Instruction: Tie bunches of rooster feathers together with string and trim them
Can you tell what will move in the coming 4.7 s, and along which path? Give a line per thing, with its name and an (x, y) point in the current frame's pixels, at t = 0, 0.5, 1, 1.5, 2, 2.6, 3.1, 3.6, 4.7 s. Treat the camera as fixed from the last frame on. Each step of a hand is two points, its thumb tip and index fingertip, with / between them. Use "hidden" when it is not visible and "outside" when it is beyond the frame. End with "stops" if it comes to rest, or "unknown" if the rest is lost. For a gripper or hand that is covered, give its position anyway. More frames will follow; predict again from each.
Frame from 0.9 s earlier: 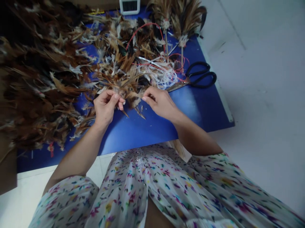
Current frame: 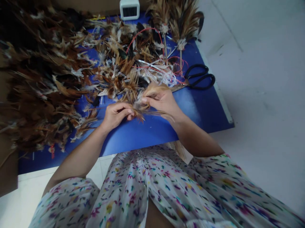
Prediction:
right hand: (140, 98)/(142, 101) (136, 107)/(141, 107) (134, 107)/(141, 106) (136, 108)/(140, 109) (139, 112)/(140, 109) (141, 114)/(139, 109) (141, 115)/(141, 113) (140, 111)/(141, 109) (139, 113)/(138, 110)

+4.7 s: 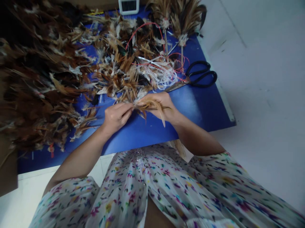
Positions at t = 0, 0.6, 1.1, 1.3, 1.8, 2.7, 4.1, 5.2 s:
bunch of brown rooster feathers: (143, 106) (142, 105) (132, 95) (121, 88) (124, 89) (131, 93) (137, 103) (128, 94)
left hand: (132, 109)/(134, 108) (133, 107)/(134, 107) (129, 100)/(128, 105) (123, 96)/(121, 100) (125, 98)/(122, 101) (132, 104)/(129, 105) (125, 103)/(129, 104) (132, 108)/(128, 109)
right hand: (139, 112)/(138, 108) (140, 109)/(137, 108) (148, 88)/(144, 92) (145, 91)/(143, 91) (141, 94)/(139, 94) (132, 101)/(135, 100) (135, 99)/(136, 103) (136, 102)/(134, 103)

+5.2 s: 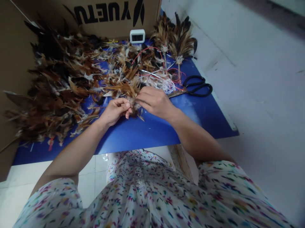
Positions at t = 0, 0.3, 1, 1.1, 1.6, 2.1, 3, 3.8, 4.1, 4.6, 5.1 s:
bunch of brown rooster feathers: (130, 93) (122, 87) (128, 90) (128, 90) (129, 90) (129, 89) (123, 86) (134, 106) (135, 103) stops
left hand: (132, 105)/(129, 109) (129, 103)/(126, 105) (132, 106)/(130, 109) (132, 107)/(130, 110) (134, 108)/(130, 110) (132, 103)/(129, 106) (129, 101)/(125, 103) (136, 108)/(132, 114) (135, 108)/(132, 111) stops
right hand: (136, 100)/(135, 103) (139, 94)/(137, 97) (137, 101)/(133, 103) (137, 101)/(132, 103) (136, 103)/(133, 105) (140, 96)/(137, 99) (139, 99)/(139, 96) (132, 97)/(138, 95) (131, 106)/(138, 100) (132, 111)/(138, 103) (132, 110)/(137, 104)

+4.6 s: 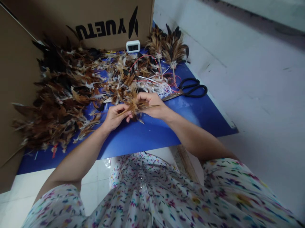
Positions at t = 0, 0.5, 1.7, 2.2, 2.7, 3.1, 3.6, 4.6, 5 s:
bunch of brown rooster feathers: (134, 107) (134, 107) (117, 88) (118, 89) (123, 93) (132, 102) (139, 114) stops
left hand: (134, 112)/(131, 116) (134, 111)/(131, 116) (119, 97)/(118, 102) (121, 99)/(119, 104) (125, 103)/(122, 107) (129, 107)/(127, 111) (131, 112)/(133, 114) (128, 115)/(134, 113) (127, 114)/(133, 112)
right hand: (131, 114)/(137, 107) (131, 114)/(136, 108) (130, 117)/(131, 114) (131, 108)/(136, 109) (132, 105)/(133, 100) (134, 99)/(138, 100) (136, 104)/(142, 104) (138, 112)/(141, 112) (137, 113)/(141, 113)

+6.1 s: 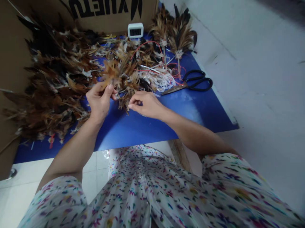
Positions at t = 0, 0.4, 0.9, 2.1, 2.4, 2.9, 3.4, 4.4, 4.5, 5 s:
bunch of brown rooster feathers: (113, 73) (106, 69) (109, 73) (109, 74) (110, 74) (115, 76) (117, 77) stops
small brown feather: hidden hidden hidden hidden hidden hidden (139, 104) (139, 104) (140, 102) (143, 81)
left hand: (112, 85)/(115, 89) (108, 81)/(109, 86) (111, 83)/(113, 88) (112, 84)/(113, 90) (112, 83)/(113, 91) (116, 86)/(116, 92) (119, 88)/(116, 93) (119, 88)/(117, 94) (119, 87)/(117, 95) (120, 88)/(119, 96)
right hand: (129, 105)/(131, 106) (126, 112)/(128, 112) (131, 107)/(134, 109) (130, 113)/(132, 116) (135, 104)/(140, 106) (147, 96)/(151, 98) (149, 98)/(146, 100) (150, 99)/(147, 103) (149, 99)/(147, 102) (142, 82)/(143, 82)

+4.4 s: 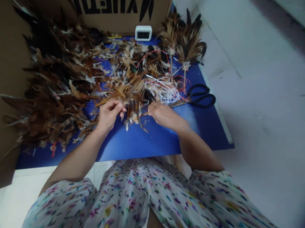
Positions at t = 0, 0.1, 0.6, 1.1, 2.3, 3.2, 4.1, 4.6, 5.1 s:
bunch of brown rooster feathers: (124, 93) (124, 93) (124, 94) (129, 103) (135, 107) hidden (118, 91) (118, 92) (119, 93)
small brown feather: (142, 115) (143, 114) (149, 99) (141, 112) (140, 124) hidden hidden hidden hidden
white string: (168, 93) (168, 93) (168, 93) (168, 93) (168, 93) (168, 93) (165, 93) (165, 88) (163, 87)
left hand: (125, 104)/(122, 107) (125, 103)/(122, 108) (126, 105)/(124, 110) (134, 110)/(130, 113) (137, 115)/(134, 118) unknown
right hand: (153, 111)/(150, 114) (152, 112)/(150, 115) (150, 104)/(149, 99) (137, 108)/(140, 107) (135, 112)/(137, 113) (169, 84)/(167, 80) (171, 87)/(168, 90) (157, 99)/(158, 99) (165, 90)/(164, 92)

